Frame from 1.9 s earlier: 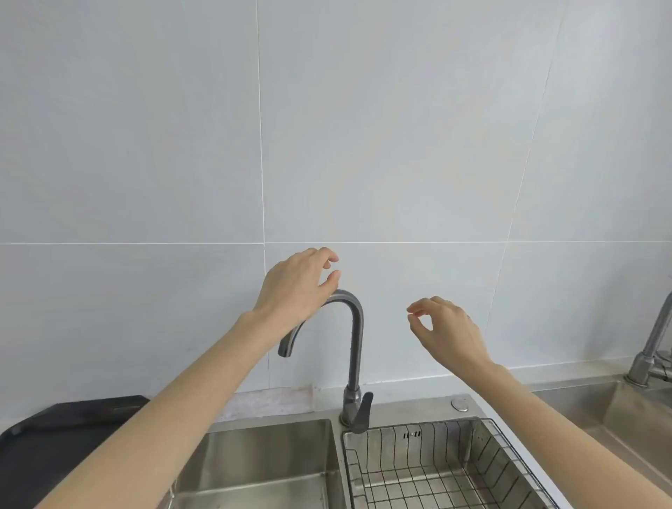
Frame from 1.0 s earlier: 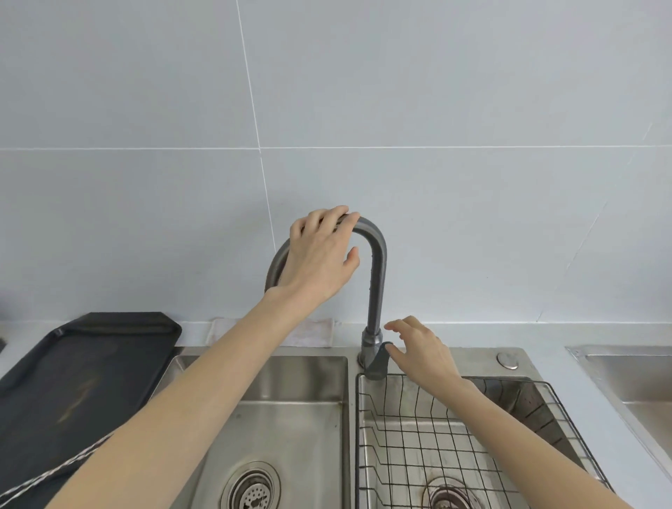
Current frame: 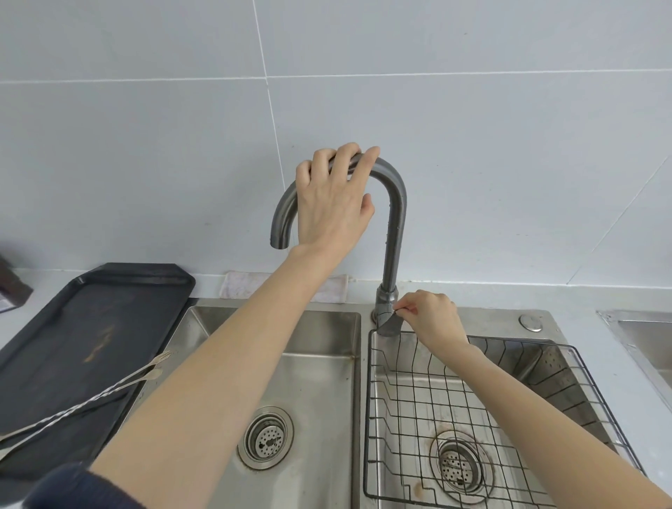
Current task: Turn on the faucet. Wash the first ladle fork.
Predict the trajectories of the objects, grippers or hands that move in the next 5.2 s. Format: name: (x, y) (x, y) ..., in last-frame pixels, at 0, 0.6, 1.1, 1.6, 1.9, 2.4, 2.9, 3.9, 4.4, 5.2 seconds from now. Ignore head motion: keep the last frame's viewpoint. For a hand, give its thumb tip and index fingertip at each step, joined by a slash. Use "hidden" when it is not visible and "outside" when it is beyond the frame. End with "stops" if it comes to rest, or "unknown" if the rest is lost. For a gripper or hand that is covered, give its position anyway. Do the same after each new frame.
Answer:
twisted metal ladle fork: (79, 408) (79, 408) (79, 408) (79, 408) (79, 408) (79, 408) (79, 408) (174, 407) (199, 373) (300, 401)
left hand: (354, 198)/(362, 156) (357, 205)/(362, 157) (348, 226)/(347, 152) (254, 293)/(241, 221) (193, 330)/(188, 265) (107, 367)/(114, 316) (85, 393)/(97, 363) (91, 383)/(101, 389) (101, 370)/(112, 373) (260, 378)/(272, 379)
right hand: (403, 306)/(394, 307) (402, 311)/(393, 311) (376, 333)/(386, 282) (308, 364)/(330, 300) (255, 382)/(282, 321) (165, 399)/(196, 347) (127, 389)/(140, 364) (118, 367)/(126, 368) (112, 361)/(114, 365) (261, 363)/(261, 364)

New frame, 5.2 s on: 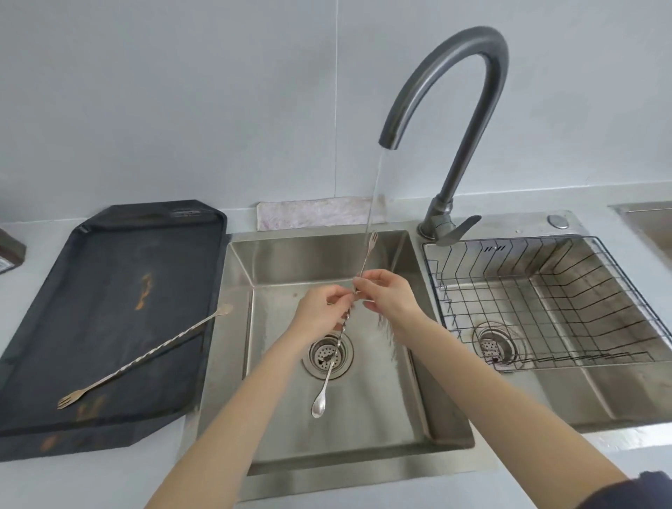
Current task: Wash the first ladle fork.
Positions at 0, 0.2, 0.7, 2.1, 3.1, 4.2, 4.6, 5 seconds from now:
twisted metal ladle fork: (345, 320) (375, 301) (376, 280) (380, 258) (378, 265) (369, 265) (374, 257) (383, 266)
left hand: (352, 293)/(359, 294) (368, 286)/(377, 288) (363, 277)/(375, 277) (372, 266)/(381, 264) (365, 269)/(379, 267) (349, 272)/(355, 268) (359, 277)/(366, 283) (362, 246)/(362, 238)
right hand: (353, 278)/(359, 278) (365, 272)/(371, 270) (359, 245)/(359, 248) (366, 206)/(364, 202) (371, 209)/(354, 215) (362, 280)/(345, 273) (365, 251)/(357, 254) (367, 254)/(362, 272)

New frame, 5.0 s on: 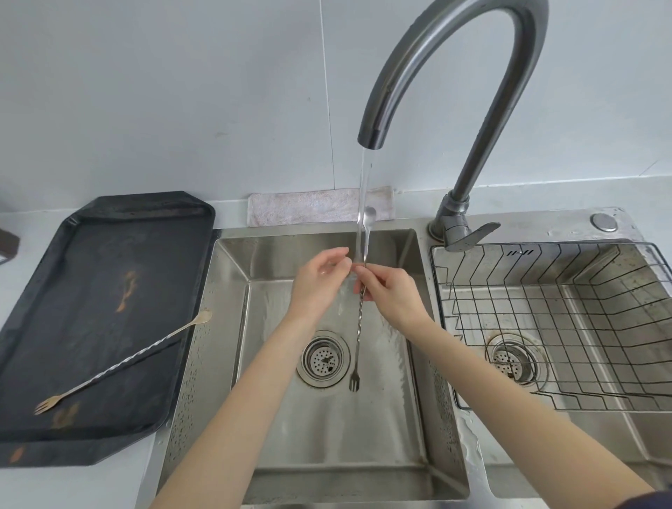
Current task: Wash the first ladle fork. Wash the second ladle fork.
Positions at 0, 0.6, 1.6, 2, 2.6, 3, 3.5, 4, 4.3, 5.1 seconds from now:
twisted metal ladle fork: (361, 297) (367, 300) (362, 268) (358, 255) (343, 251) (333, 293) (341, 350) (346, 353) stops
left hand: (350, 258)/(354, 246) (362, 222)/(370, 228) (373, 225)/(380, 223) (363, 209)/(372, 206) (315, 192)/(325, 183) (320, 275)/(321, 267) (329, 344)/(332, 339) (324, 340)/(324, 337) (324, 346)/(321, 336) (259, 356)/(263, 328)
right hand: (358, 266)/(351, 288) (355, 278)/(353, 297) (359, 260)/(356, 273) (353, 250)/(350, 256) (364, 294)/(358, 294) (361, 333)/(359, 338) (379, 370)/(375, 374) (392, 368)/(378, 369) (381, 364)/(372, 353) (301, 371)/(301, 339)

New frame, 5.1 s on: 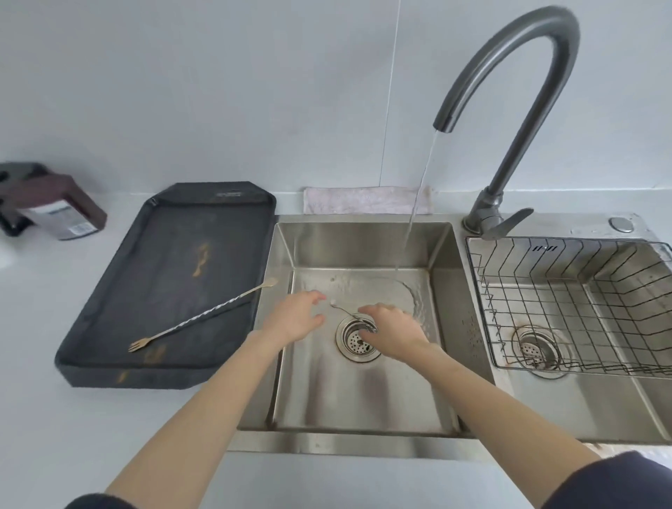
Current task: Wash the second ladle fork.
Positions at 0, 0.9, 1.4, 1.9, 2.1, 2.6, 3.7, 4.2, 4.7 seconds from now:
twisted metal ladle fork: (205, 313) (215, 310) (214, 310) (243, 291) (266, 298) (372, 282) (388, 267) (396, 269) (400, 258)
left hand: (322, 314)/(323, 294) (215, 308)/(216, 291) (219, 298)/(221, 299) (247, 282)/(253, 284) (281, 279)/(286, 279) (382, 265)/(388, 269) (388, 252)/(397, 255) (406, 252)/(407, 257) (407, 238)/(415, 242)
right hand: (360, 327)/(357, 304) (252, 295)/(244, 290) (242, 289)/(238, 289) (260, 272)/(266, 270) (292, 266)/(300, 264) (392, 247)/(389, 242) (406, 207)/(406, 206) (419, 193)/(415, 196) (410, 199)/(407, 198)

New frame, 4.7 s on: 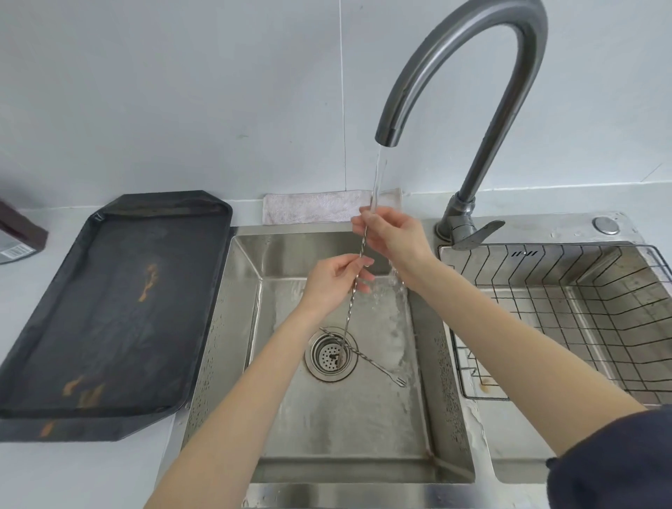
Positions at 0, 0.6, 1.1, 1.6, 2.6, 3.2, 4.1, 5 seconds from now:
twisted metal ladle fork: (356, 280) (359, 276) (362, 296) (366, 272) (379, 279) (383, 271) (376, 248) (336, 272)
left hand: (362, 258)/(373, 262) (364, 256)/(377, 261) (369, 262)/(379, 268) (370, 261)/(384, 267) (382, 214)/(391, 218) (386, 200)/(397, 210) (382, 193)/(389, 190) (297, 230)/(303, 223)
right hand: (363, 215)/(360, 215) (360, 222)/(357, 219) (370, 256)/(351, 252) (378, 273)/(369, 272) (381, 313)/(380, 315) (381, 302)/(381, 309) (368, 266)/(370, 280) (372, 309)/(371, 310)

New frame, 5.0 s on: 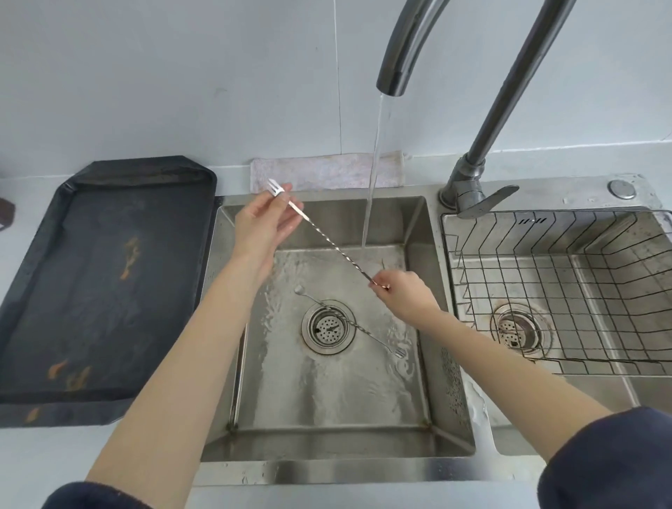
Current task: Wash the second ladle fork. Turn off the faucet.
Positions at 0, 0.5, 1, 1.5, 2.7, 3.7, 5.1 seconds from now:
gray faucet lever handle: (489, 202) (489, 202) (489, 202) (489, 202) (489, 202) (493, 201) (507, 190)
twisted metal ladle fork: (333, 245) (336, 314) (334, 341) (333, 345) (354, 352) stops
left hand: (288, 198)/(295, 190) (288, 293)/(277, 283) (286, 325)/(282, 321) (281, 330)/(288, 325) (373, 277)/(363, 251) (540, 72)/(512, 62) (464, 132)/(462, 113)
right hand: (372, 282)/(370, 284) (382, 333)/(380, 335) (388, 347)/(386, 349) (388, 350)/(384, 350) (422, 299)/(415, 271) (517, 183)/(512, 183) (503, 179)/(493, 158)

